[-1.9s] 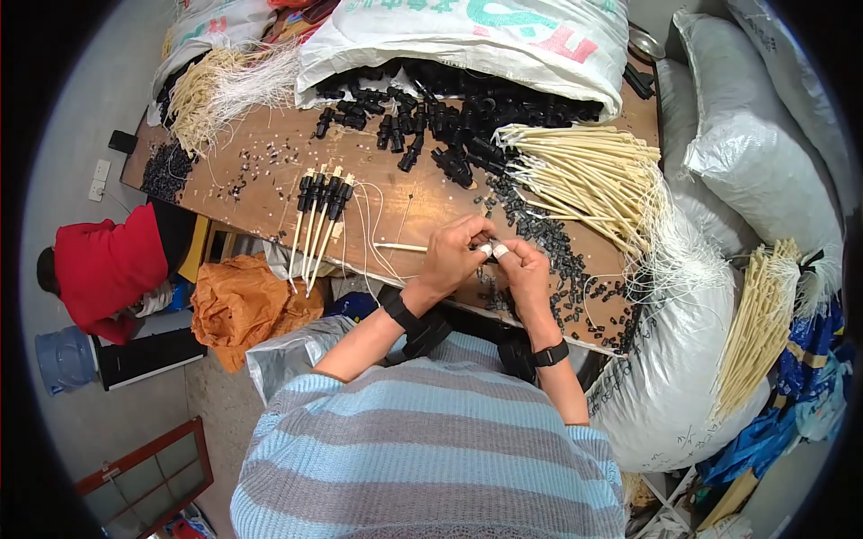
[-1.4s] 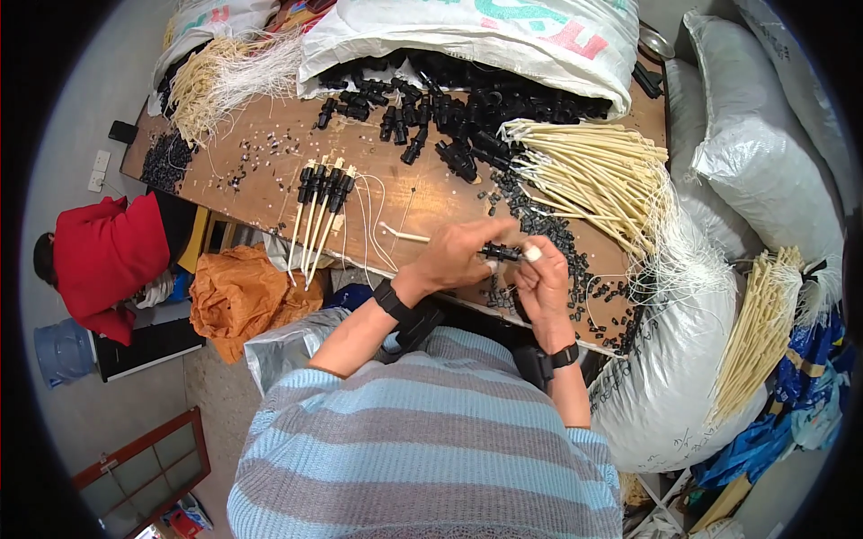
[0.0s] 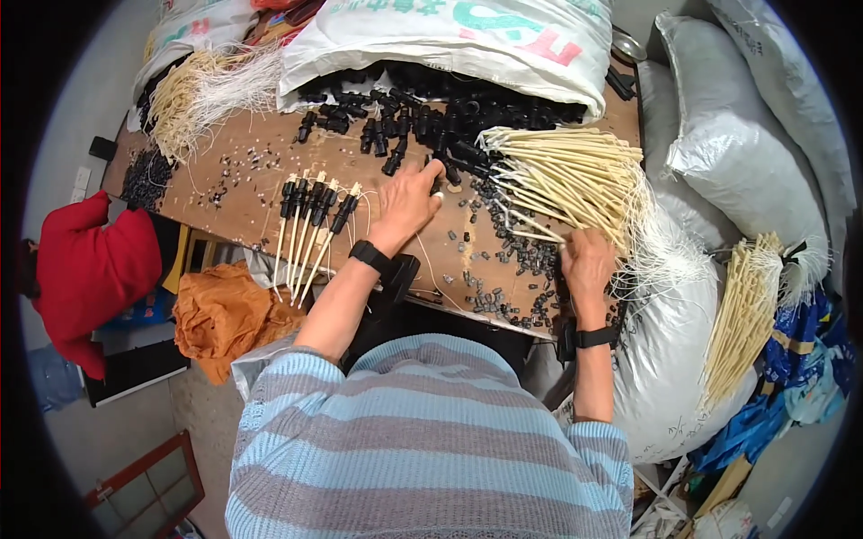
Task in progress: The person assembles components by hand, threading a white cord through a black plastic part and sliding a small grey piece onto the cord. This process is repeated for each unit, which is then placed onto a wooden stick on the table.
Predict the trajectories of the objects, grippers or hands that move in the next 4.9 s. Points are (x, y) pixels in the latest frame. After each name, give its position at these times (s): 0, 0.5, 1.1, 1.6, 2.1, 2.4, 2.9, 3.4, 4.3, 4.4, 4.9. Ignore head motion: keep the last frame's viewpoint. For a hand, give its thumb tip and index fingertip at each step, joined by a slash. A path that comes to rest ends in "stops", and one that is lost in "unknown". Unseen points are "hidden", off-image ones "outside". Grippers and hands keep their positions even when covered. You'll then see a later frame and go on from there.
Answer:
black plastic connector: (436, 175) (427, 211) (460, 249) (430, 222) (464, 244) (451, 247) (464, 265) (454, 272) stops
cream stick with white cord: (534, 225) (489, 213) (485, 260) (445, 209) (486, 231) (383, 261) (389, 265) (378, 257) (388, 258) (390, 258) (383, 264)
left hand: (436, 194)/(440, 172) (419, 223)/(436, 199) (448, 236)/(458, 233) (434, 239)/(444, 222) (465, 261)/(472, 249) (440, 253)/(456, 234) (448, 270)/(473, 253) (448, 258)/(456, 254) (454, 267)/(460, 261) (456, 268)/(460, 264) (450, 270)/(456, 269)
right hand: (577, 243)/(581, 239) (526, 249)/(524, 235) (504, 265)/(503, 243) (498, 272)/(495, 260) (477, 269)/(481, 255) (487, 266)/(484, 257) (476, 271)/(473, 260) (472, 279)/(468, 270) (481, 281)/(476, 264) (482, 281)/(477, 264) (473, 282)/(468, 264)

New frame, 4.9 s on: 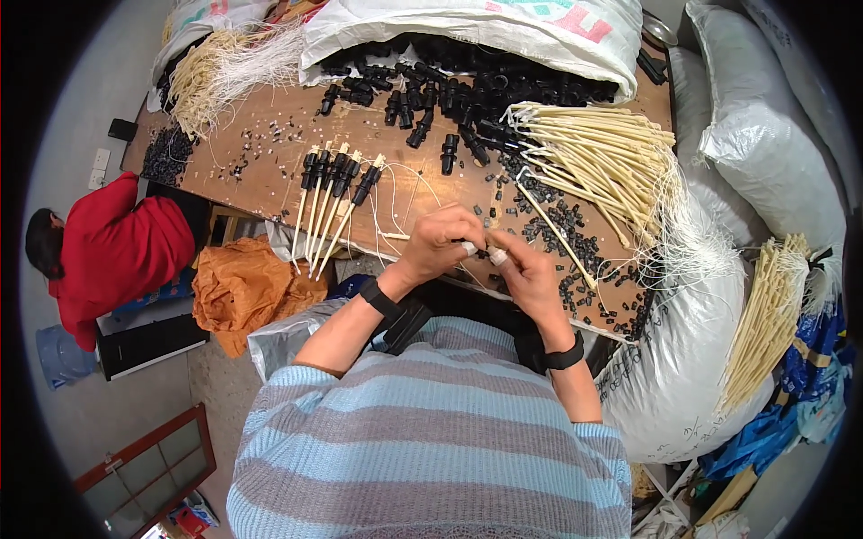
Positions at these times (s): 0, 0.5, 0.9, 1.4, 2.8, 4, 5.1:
black plastic connector: (481, 251) (493, 252) (500, 248) (495, 245) (495, 238) (503, 241) (330, 160)
cream stick with white cord: (403, 237) (455, 254) (426, 238) (422, 233) (409, 246) (408, 254) (299, 232)
left hand: (472, 246)/(478, 244) (470, 207)/(494, 187) (497, 242)/(511, 236) (491, 238)/(498, 233) (489, 244)/(508, 224) (495, 245)/(518, 221) (347, 176)/(341, 159)
right hand: (496, 259)/(491, 240) (512, 249)/(509, 241) (512, 246)/(510, 239) (505, 246)/(504, 237) (521, 245)/(521, 233) (526, 245)/(525, 234) (500, 244)/(503, 233)

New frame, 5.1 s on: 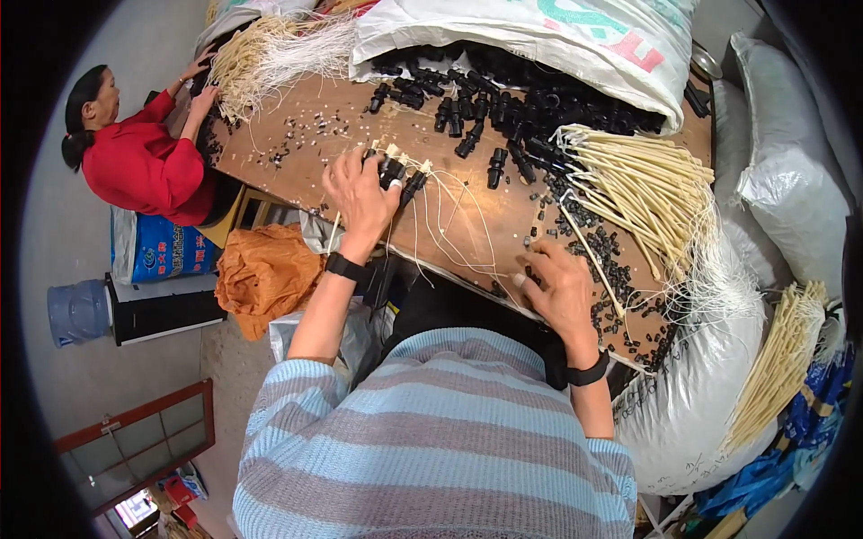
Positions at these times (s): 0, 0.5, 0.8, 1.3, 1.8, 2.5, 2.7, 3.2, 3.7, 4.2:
cream stick with white cord: (336, 229) (354, 222) stops
black plastic connector: (496, 167) (495, 166) (503, 196) (560, 261) (514, 228) (525, 264) (523, 260) (524, 275) (524, 275) (530, 266)
cream stick with white cord: (591, 256) (583, 237) (549, 234) (474, 228) (549, 217) (451, 241) (453, 235) (491, 283) (495, 281) hidden
left hand: (389, 178)/(385, 160) (486, 174)/(486, 164) (494, 204)/(513, 187) (538, 260)/(557, 252) (516, 246)/(521, 233) (507, 266)/(538, 246) (517, 253)/(532, 243) (519, 200)/(530, 189) (519, 258)/(528, 255) (527, 250)/(534, 251)
right hand: (535, 264)/(540, 252) (599, 266)/(606, 266) (577, 270)/(574, 253) (563, 263)/(574, 247) (533, 268)/(538, 255) (536, 270)/(535, 254) (537, 269)/(535, 250) (547, 263)/(544, 255) (545, 265)/(543, 258) (538, 268)/(533, 255)

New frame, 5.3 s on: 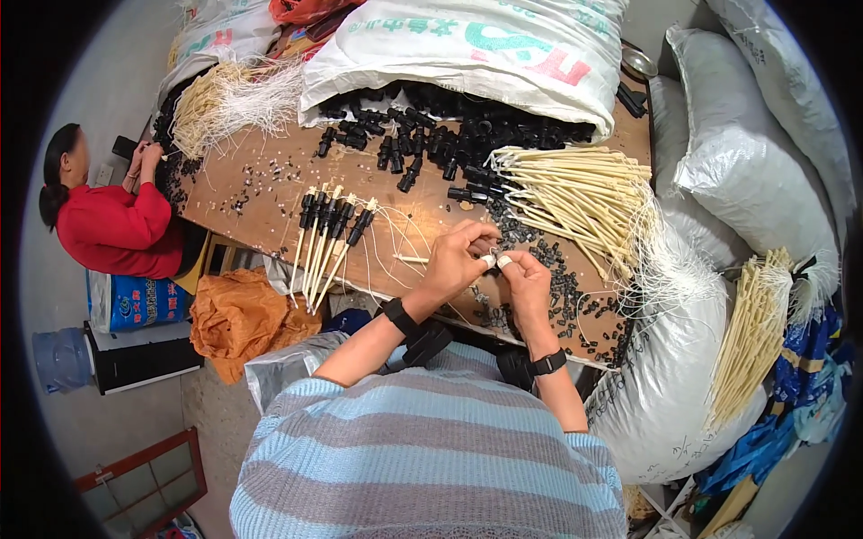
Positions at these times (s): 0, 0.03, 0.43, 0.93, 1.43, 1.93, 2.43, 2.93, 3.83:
black plastic connector: (360, 226) (360, 226) (360, 226) (360, 226) (360, 226) (360, 226) (360, 226) (360, 226) (399, 238)
cream stick with white cord: (336, 267) (336, 267) (336, 267) (336, 267) (336, 267) (336, 267) (336, 267) (336, 267) (375, 253)
black plastic connector: (491, 267) (491, 266) (490, 261) (486, 263) (494, 275) (474, 269) (447, 270) (280, 205) (286, 204)
cream stick with white cord: (419, 260) (419, 260) (421, 259) (418, 264) (398, 272) (379, 280) (360, 289) (266, 248) (267, 243)
left hand: (489, 256)/(494, 236) (486, 254)/(492, 234) (483, 256)/(493, 246) (483, 263)/(492, 253) (487, 278)/(504, 258) (476, 275)/(492, 266) (450, 278)/(463, 258) (295, 208)/(289, 192) (384, 253)/(398, 211)
right hand: (501, 260)/(495, 257) (501, 259)/(496, 256) (497, 266)/(497, 260) (498, 265)/(499, 259) (522, 267)/(518, 260) (505, 285)/(490, 264) (470, 272)/(476, 260) (418, 289)/(412, 279) (422, 240)/(415, 212)

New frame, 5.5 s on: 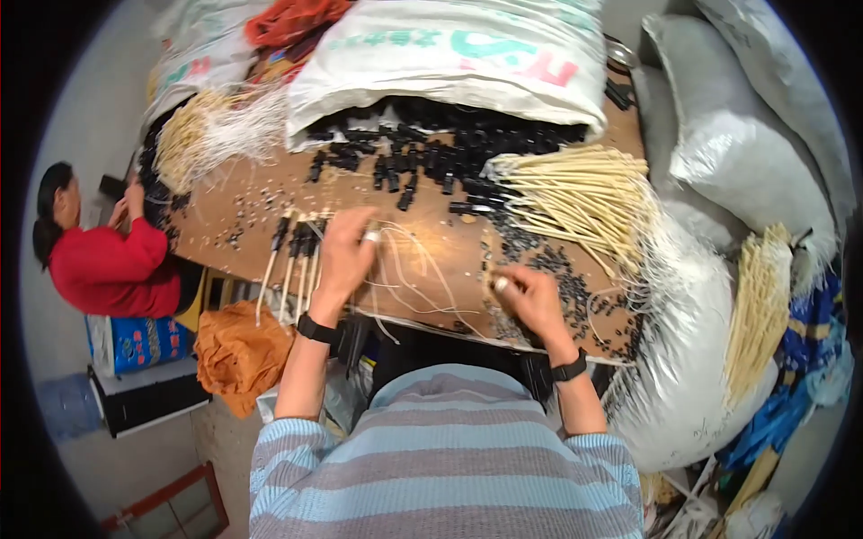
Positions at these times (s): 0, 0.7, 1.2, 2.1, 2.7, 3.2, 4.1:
black plastic connector: (465, 208) (448, 240) (469, 268) (471, 270) (478, 279) (472, 277) (484, 294)
cream stick with white cord: hidden (510, 242) (492, 278) (495, 254) (402, 288) (399, 288) (404, 298)
left hand: (363, 232)/(364, 204) (444, 245)/(448, 223) (451, 261)/(468, 254) (469, 281)/(474, 261) (463, 284)/(483, 266) (458, 284)/(474, 265) (480, 287)/(488, 284)
right hand: (498, 283)/(498, 273) (545, 272)/(544, 258) (517, 294)/(511, 279) (497, 294)/(496, 280) (498, 288)/(496, 281) (505, 288)/(504, 281) (495, 298)/(492, 285)

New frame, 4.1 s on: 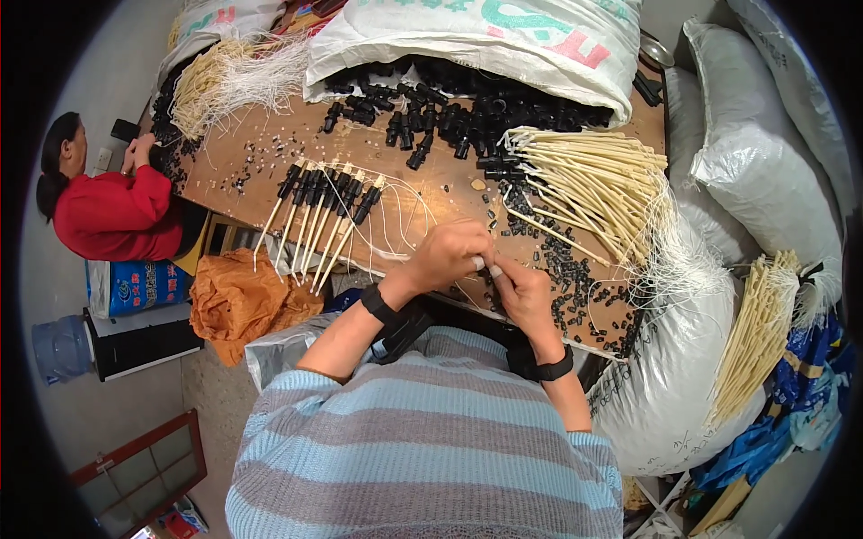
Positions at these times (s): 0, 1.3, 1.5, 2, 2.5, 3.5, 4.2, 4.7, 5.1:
black plastic connector: (483, 263) (499, 252) (502, 252) (479, 242) (363, 195) (365, 205) stops
cream stick with white cord: (401, 257) (421, 237) (414, 254) (381, 243) (366, 245) (337, 249) stops
black plastic connector: (419, 154) (419, 154) (419, 154) (419, 154) (419, 154) (461, 209) (473, 225) (467, 222) (471, 232)
cream stick with white cord: (557, 236) (557, 236) (557, 236) (557, 236) (557, 236) (503, 230) (377, 250) (492, 210) (391, 240)
left hand: (479, 255)/(487, 253) (491, 252)/(503, 235) (490, 258)/(509, 240) (469, 241)/(476, 229) (379, 186)/(378, 157) (454, 218)/(468, 204) (475, 243)/(480, 228) (469, 239)/(476, 226) (457, 240)/(471, 222)
right hand: (494, 268)/(492, 255) (519, 253)/(514, 248) (529, 256)/(523, 237) (483, 251)/(492, 236) (505, 252)/(508, 236) (535, 270)/(524, 248) (554, 264)/(554, 260) (506, 258)/(507, 248) (510, 255)/(508, 246)

